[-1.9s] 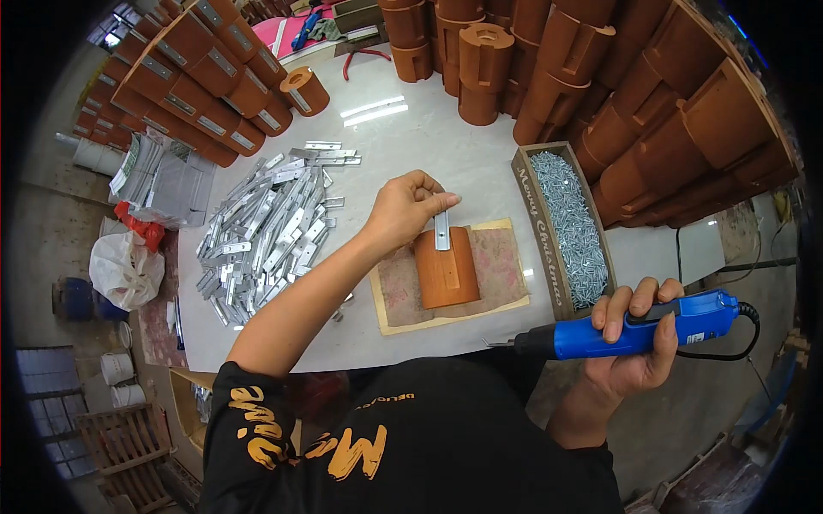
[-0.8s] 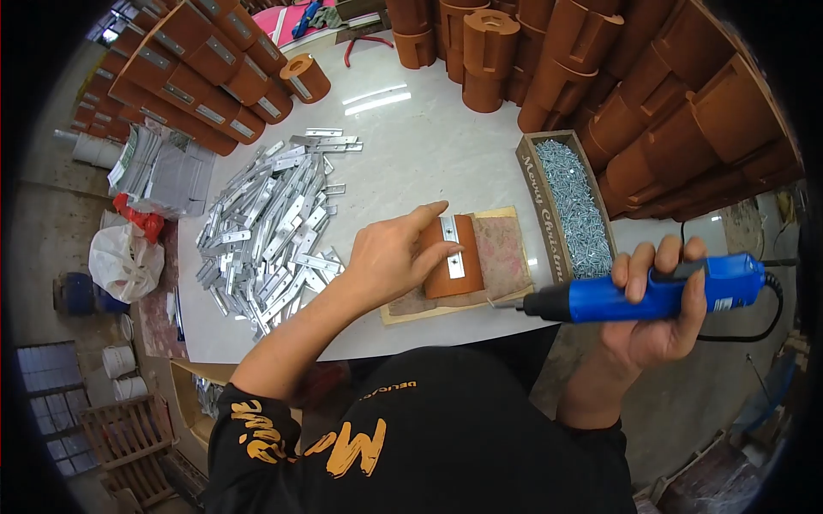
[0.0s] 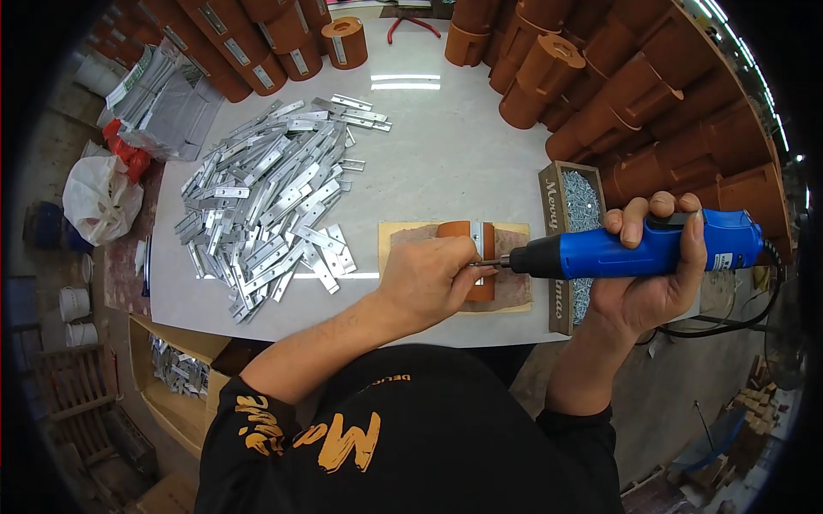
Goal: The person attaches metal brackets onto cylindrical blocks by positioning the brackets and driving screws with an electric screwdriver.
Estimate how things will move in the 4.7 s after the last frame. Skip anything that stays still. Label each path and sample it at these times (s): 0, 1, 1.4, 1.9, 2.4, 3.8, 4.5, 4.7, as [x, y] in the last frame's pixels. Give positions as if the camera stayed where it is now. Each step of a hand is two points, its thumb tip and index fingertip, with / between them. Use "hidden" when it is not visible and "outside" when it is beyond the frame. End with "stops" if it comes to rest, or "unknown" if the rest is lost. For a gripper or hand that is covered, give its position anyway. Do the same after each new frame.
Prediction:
blue electric screwdriver: [630, 249] [619, 205] [610, 196] [605, 192] [604, 189] [643, 281] [640, 265] [636, 259]
left hand: [483, 271]/[468, 267] [488, 246]/[487, 230] [483, 244]/[484, 231] [484, 244]/[483, 230] [486, 245]/[482, 233] [467, 284]/[470, 276] [471, 283]/[477, 272] [472, 284]/[477, 274]
right hand: [699, 230]/[688, 200] [611, 182]/[621, 149] [590, 172]/[606, 142] [573, 163]/[597, 145] [562, 171]/[572, 146] [710, 277]/[706, 239] [706, 250]/[697, 226] [701, 236]/[692, 214]

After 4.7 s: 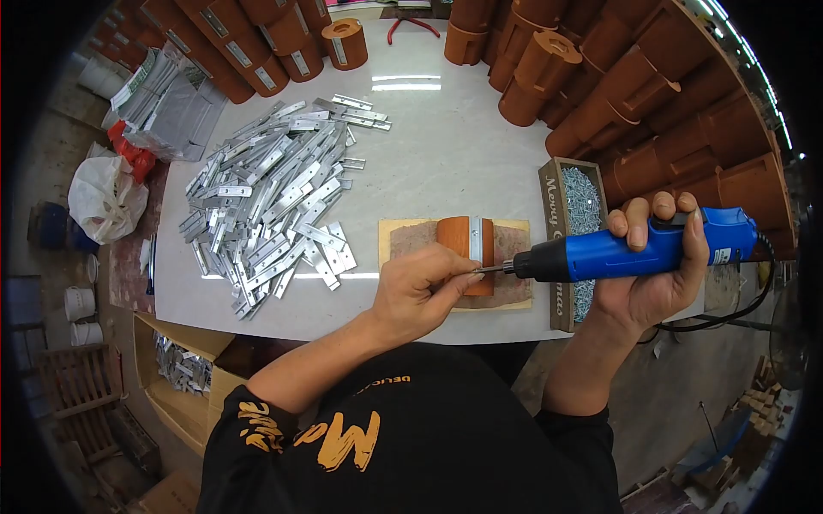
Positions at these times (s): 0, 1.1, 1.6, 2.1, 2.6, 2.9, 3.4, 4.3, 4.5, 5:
blue electric screwdriver: [633, 249] [624, 241] [618, 239] [608, 240] [646, 286] [640, 299] [555, 282] [546, 310] stops
brown cylindrical block: [464, 254] [466, 256] [464, 254] [465, 256] [465, 258] [485, 259] [486, 269] [467, 278] stops
left hand: [469, 278]/[474, 268] [483, 278]/[478, 260] [480, 279]/[477, 260] [478, 281]/[478, 243] [449, 306]/[440, 213] [477, 309]/[492, 222] [455, 304]/[490, 217] [331, 173]/[319, 162] [330, 160]/[319, 153] [311, 128]/[303, 135]
right hand: [699, 224]/[688, 202] [606, 219]/[617, 185] [568, 216]/[586, 194] [562, 220]/[577, 200] [669, 287]/[676, 244] [658, 284]/[664, 258] [527, 279]/[533, 262] [523, 307]/[530, 279] [525, 306]/[532, 278] [522, 313]/[527, 283]

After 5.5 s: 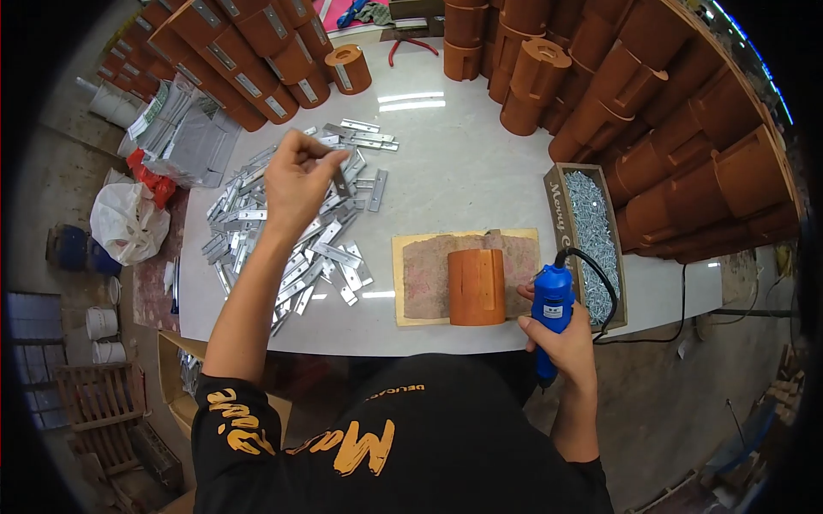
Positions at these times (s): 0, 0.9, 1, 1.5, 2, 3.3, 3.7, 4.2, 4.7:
blue electric screwdriver: [550, 317] [525, 308] [524, 307] [524, 306] [526, 305] [627, 266] [632, 266] [627, 268] [636, 264]
silver metal bracket: [338, 177] [482, 224] [484, 218] [487, 223] [487, 236] [488, 278] stops
left hand: [345, 155]/[330, 153] [489, 195]/[478, 194] [491, 184]/[480, 186] [494, 190]/[483, 194] [495, 204]/[482, 206] [440, 223]/[486, 248] [472, 291]/[475, 281] [475, 290]/[471, 285] [490, 287]/[483, 281]
right hand: [523, 319]/[529, 291] [492, 325]/[514, 291] [492, 326]/[514, 291] [490, 327]/[516, 289] [491, 326]/[519, 287] [706, 247]/[677, 214] [713, 249]/[688, 216] [708, 249]/[681, 215] [701, 247]/[677, 212]

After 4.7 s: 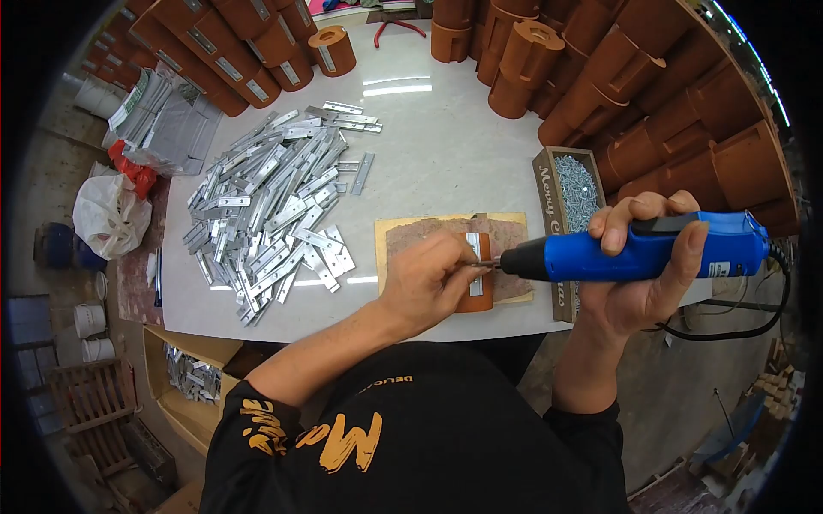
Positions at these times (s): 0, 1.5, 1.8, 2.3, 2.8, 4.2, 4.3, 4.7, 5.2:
blue electric screwdriver: [634, 252] [589, 215] [588, 211] [675, 223] [723, 261] [633, 280] [637, 280] [630, 276] [635, 273]
small bunch of screws: hidden hidden hidden hidden [622, 209] [466, 287] [469, 286] [464, 282] [472, 285]
left hand: [476, 273]/[470, 266] [476, 257]/[473, 243] [475, 258]/[475, 241] [485, 255]/[480, 241] [513, 227]/[513, 216] [466, 278]/[471, 282] [467, 279]/[473, 284] [459, 269]/[461, 276] [465, 272]/[477, 280]
right hand: [703, 237]/[678, 199] [573, 187]/[587, 171] [565, 205]/[562, 174] [673, 185]/[679, 188] [763, 260]/[748, 235] [715, 264]/[696, 240] [716, 269]/[698, 243] [710, 263]/[692, 236] [718, 261]/[699, 235]

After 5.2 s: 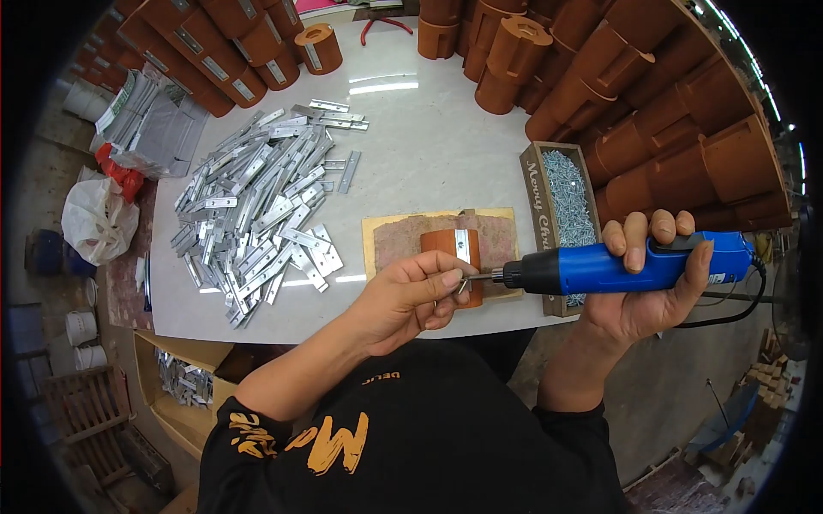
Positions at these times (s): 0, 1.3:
small bunch of screws: [462, 281] [444, 296]
left hand: [455, 268]/[466, 276] [465, 306]/[457, 298]

